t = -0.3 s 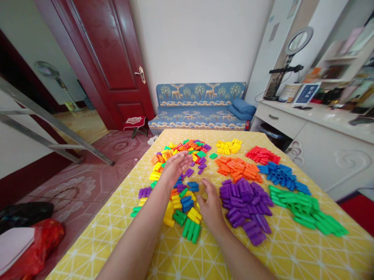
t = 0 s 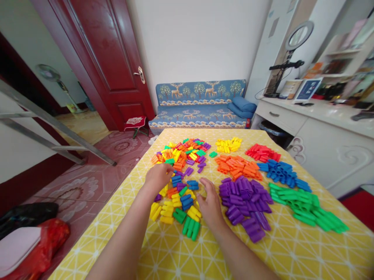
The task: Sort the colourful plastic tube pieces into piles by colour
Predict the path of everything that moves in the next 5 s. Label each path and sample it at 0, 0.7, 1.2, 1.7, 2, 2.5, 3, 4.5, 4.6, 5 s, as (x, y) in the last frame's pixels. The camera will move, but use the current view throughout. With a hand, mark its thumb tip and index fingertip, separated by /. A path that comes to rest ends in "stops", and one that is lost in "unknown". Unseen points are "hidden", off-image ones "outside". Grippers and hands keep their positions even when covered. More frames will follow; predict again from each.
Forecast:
blue tube piece: (192, 185) (194, 188) (194, 186) (195, 188) (197, 188) (306, 171) (299, 174) stops
blue tube piece: (176, 180) (183, 180) (187, 178) (191, 171) (190, 170) (188, 170) (189, 170) (197, 184) stops
left hand: (173, 173)/(176, 170) (182, 182)/(187, 173) (186, 178)/(186, 175) (190, 172)/(187, 174) (189, 171)/(186, 176) (189, 171)/(187, 175) (189, 171)/(187, 175) (202, 181)/(202, 180) stops
right hand: (201, 194)/(200, 180) (194, 197)/(191, 183) (194, 193)/(197, 185) (194, 194)/(193, 180) (197, 195)/(196, 180) (295, 172)/(302, 167) (299, 168)/(303, 175) (200, 192)/(199, 176) stops

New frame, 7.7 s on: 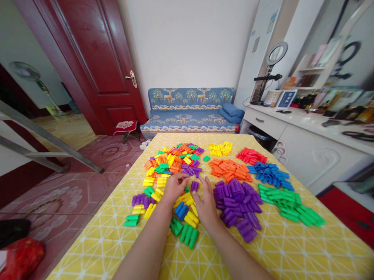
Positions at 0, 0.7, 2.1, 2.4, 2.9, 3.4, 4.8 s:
purple tube piece: (194, 187) (194, 190) (229, 188) hidden hidden hidden hidden
purple tube piece: hidden hidden (183, 182) (181, 181) (190, 185) (202, 190) (211, 190)
left hand: (188, 179)/(190, 178) (195, 183)/(197, 178) (186, 181)/(189, 178) (186, 181)/(186, 177) (196, 180)/(195, 173) (200, 187)/(202, 170) (192, 181)/(193, 179)
right hand: (196, 192)/(198, 177) (196, 194)/(194, 183) (231, 188)/(224, 185) (219, 191)/(210, 188) (206, 196)/(201, 179) (202, 195)/(198, 182) (209, 190)/(204, 183)

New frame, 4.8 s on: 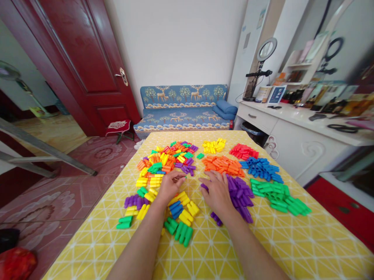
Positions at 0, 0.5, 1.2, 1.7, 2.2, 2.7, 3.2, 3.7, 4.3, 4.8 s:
green tube piece: hidden (196, 188) (267, 183) hidden hidden hidden hidden hidden hidden hidden
left hand: (185, 179)/(187, 177) (194, 188)/(194, 178) (188, 180)/(189, 178) (187, 179)/(188, 179) (187, 179)/(189, 179) (186, 182)/(189, 179) (186, 182)/(189, 180) (185, 182)/(189, 179) (186, 181)/(189, 179) (185, 180)/(187, 178)
right hand: (202, 187)/(198, 181) (193, 189)/(187, 185) (259, 178)/(258, 178) (240, 176)/(238, 177) (186, 186)/(186, 177) (186, 192)/(185, 180) (186, 193)/(185, 181) (186, 193)/(185, 180) (185, 193)/(185, 181) (177, 215)/(180, 203)

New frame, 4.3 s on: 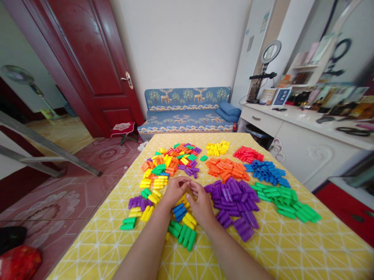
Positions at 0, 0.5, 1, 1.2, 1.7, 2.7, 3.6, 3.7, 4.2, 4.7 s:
blue tube piece: (179, 212) (179, 212) (177, 212) (179, 209) (184, 204) (193, 195) (180, 204) (178, 205) (186, 196) (191, 192)
green tube piece: (175, 229) (175, 229) (175, 229) (175, 229) (174, 230) hidden (175, 198) (176, 195) (183, 183) (182, 186)
green triple tube piece: (187, 238) (187, 238) (186, 244) (186, 244) (190, 253) (189, 249) (189, 249) (189, 249) (186, 239) (187, 236)
yellow tube piece: (189, 221) hidden hidden hidden hidden (192, 214) hidden hidden hidden (189, 213)
left hand: (189, 184)/(192, 182) (189, 182)/(190, 180) (188, 181)/(189, 179) (188, 180)/(188, 178) (184, 175)/(184, 173) (190, 187)/(193, 181) (179, 172)/(178, 170) (178, 171)/(178, 169) (176, 171)/(176, 168) (188, 183)/(191, 177)
right hand: (189, 195)/(189, 183) (181, 218)/(184, 206) (178, 219)/(176, 208) (179, 214)/(176, 207) (170, 248)/(170, 204) (194, 197)/(190, 183) (165, 241)/(168, 203) (163, 238)/(164, 213) (177, 208)/(175, 195) (187, 201)/(187, 184)

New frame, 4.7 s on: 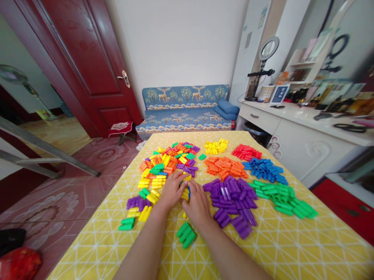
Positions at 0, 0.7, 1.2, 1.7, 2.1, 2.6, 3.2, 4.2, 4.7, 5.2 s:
blue tube piece: (189, 191) (190, 192) (203, 190) (262, 160) (262, 160) hidden hidden hidden hidden hidden
yellow tube piece: (185, 214) (185, 214) (185, 214) (185, 214) (185, 214) (185, 214) (183, 190) stops
yellow tube piece: hidden (185, 194) (185, 194) (185, 194) (185, 194) (185, 194) (186, 179) stops
left hand: (187, 182)/(190, 176) (179, 175)/(178, 169) (185, 181)/(186, 176) (183, 181)/(186, 177) (183, 181)/(185, 177) (182, 181)/(185, 177) (182, 177)/(184, 174) (183, 181)/(185, 174) (184, 180)/(186, 176) (180, 184)/(185, 176)
right hand: (186, 200)/(186, 183) (186, 195)/(186, 178) (199, 185)/(196, 181) (254, 160)/(256, 156) (257, 158)/(259, 157) (214, 176)/(212, 164) (184, 193)/(186, 180) (185, 195)/(185, 187) (188, 192)/(183, 188) (188, 195)/(182, 191)

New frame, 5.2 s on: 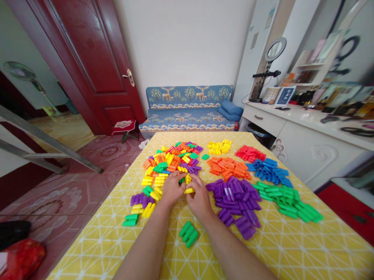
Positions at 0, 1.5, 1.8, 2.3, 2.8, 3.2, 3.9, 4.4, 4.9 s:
yellow tube piece: (189, 191) (192, 182) (203, 166) (228, 148) (227, 145) (234, 148) stops
yellow tube piece: (188, 179) (184, 171) (184, 171) (184, 172) (184, 172) (185, 172) (189, 178) stops
left hand: (183, 183)/(188, 175) (182, 175)/(180, 180) (182, 176)/(181, 180) (182, 176)/(182, 178) (183, 176)/(183, 177) (183, 176)/(182, 179) (185, 180)/(186, 183) (188, 177)/(186, 185) (188, 177)/(185, 185)
right hand: (191, 194)/(185, 189) (191, 186)/(192, 179) (204, 168)/(203, 164) (227, 148)/(227, 145) (226, 147)/(230, 142) (214, 152)/(215, 148) (189, 184)/(189, 179) (188, 184)/(188, 183) (187, 185)/(187, 183)

